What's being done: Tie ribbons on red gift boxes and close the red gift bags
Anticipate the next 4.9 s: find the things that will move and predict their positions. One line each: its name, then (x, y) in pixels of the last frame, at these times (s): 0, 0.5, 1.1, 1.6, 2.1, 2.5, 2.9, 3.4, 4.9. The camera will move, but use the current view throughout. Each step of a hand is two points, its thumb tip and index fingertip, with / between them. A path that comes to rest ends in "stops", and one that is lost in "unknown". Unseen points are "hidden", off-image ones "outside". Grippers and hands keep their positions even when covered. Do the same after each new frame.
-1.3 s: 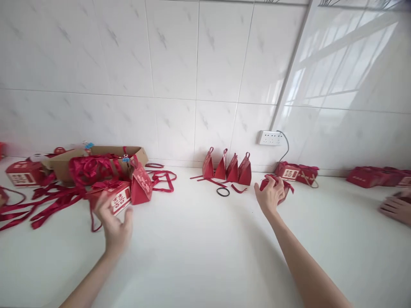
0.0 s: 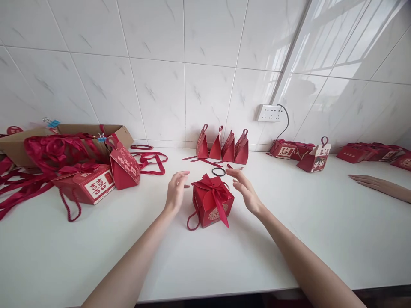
red hexagonal gift box with gold medallion and bow: (213, 202) (211, 191) (213, 197) (211, 201) (211, 202) (217, 203) (217, 205) (217, 204) (208, 198)
left hand: (186, 175)/(189, 175) (196, 180)/(197, 185) (200, 181)/(195, 189) (198, 177)/(197, 182) (206, 182)/(204, 178) (214, 188)/(209, 179) (213, 189)/(208, 181) (204, 182)/(193, 191) (193, 178)/(192, 185)
right hand: (229, 182)/(224, 171) (225, 182)/(225, 172) (229, 173)/(228, 186) (227, 202)/(240, 220) (232, 213)/(237, 234) (228, 170)/(232, 190) (224, 188)/(230, 198) (225, 188)/(229, 195) (218, 208)/(217, 176)

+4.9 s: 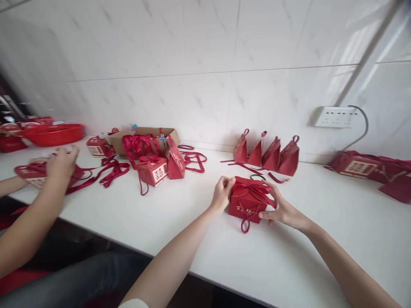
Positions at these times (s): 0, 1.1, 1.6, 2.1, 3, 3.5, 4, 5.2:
red hexagonal gift box with gold medallion and bow: (249, 200) (174, 176) stops
red gift bag with cartoon couple and cream flap: (399, 187) (399, 187) (399, 187) (399, 187) hidden hidden hidden (264, 201)

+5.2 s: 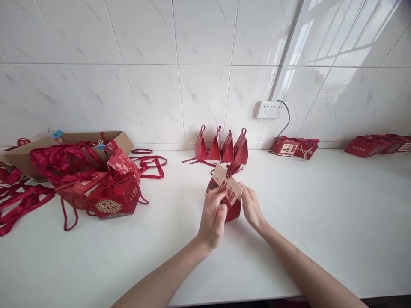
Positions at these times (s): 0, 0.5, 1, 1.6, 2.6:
red gift bag with cartoon couple and cream flap: (225, 195) (223, 209) (222, 211) (224, 213) (232, 233)
left hand: (226, 204)/(230, 189) (213, 185)/(206, 174) (220, 186)/(218, 189) (223, 188)/(217, 189) (216, 199)/(217, 195)
right hand: (236, 183)/(225, 187) (229, 191)/(224, 195) (232, 189)/(231, 182) (229, 189)/(230, 189) (241, 218)/(250, 196)

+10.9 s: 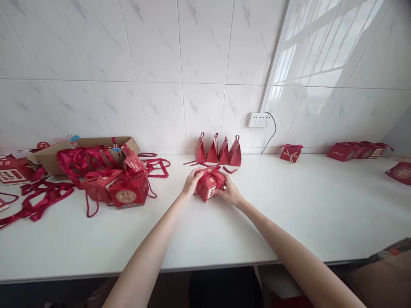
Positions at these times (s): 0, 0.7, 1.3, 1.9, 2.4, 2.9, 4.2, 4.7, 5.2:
red gift box with white label, gold-lettered lid and bow: (211, 184) (214, 187) (214, 181) (221, 178) (217, 186) (215, 185) (213, 183) (211, 181) (209, 178)
left hand: (204, 174)/(204, 170) (205, 187)/(208, 168) (204, 176)/(201, 171) (211, 194)/(206, 188) (215, 184)/(207, 167) (212, 190)/(204, 168) (215, 186)/(204, 173) unknown
right hand: (211, 191)/(218, 174) (214, 203)/(224, 169) (212, 195)/(227, 167) (219, 191)/(233, 165) (216, 200)/(229, 169) (216, 202)/(225, 168) (229, 190)/(223, 186) (226, 186)/(238, 197) (214, 185)/(215, 198)

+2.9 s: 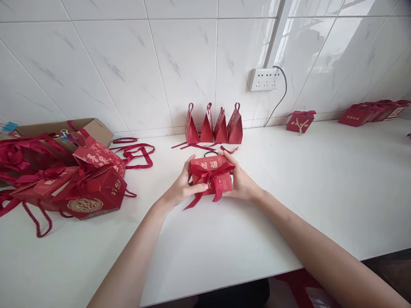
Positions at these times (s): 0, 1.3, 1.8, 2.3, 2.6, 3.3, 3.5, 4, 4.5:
red gift box with white label, gold-lettered lid and bow: (211, 175) (208, 172) (205, 169) (201, 166) (202, 167) (209, 169) (207, 168) (207, 172) (209, 172)
right hand: (214, 197)/(224, 151) (231, 179)/(221, 174) (226, 176)/(244, 188) (209, 176)/(213, 192) (209, 187)/(215, 197) (198, 193)/(202, 200) (207, 197)/(214, 203) (219, 195)/(228, 200) (220, 165)/(223, 173)

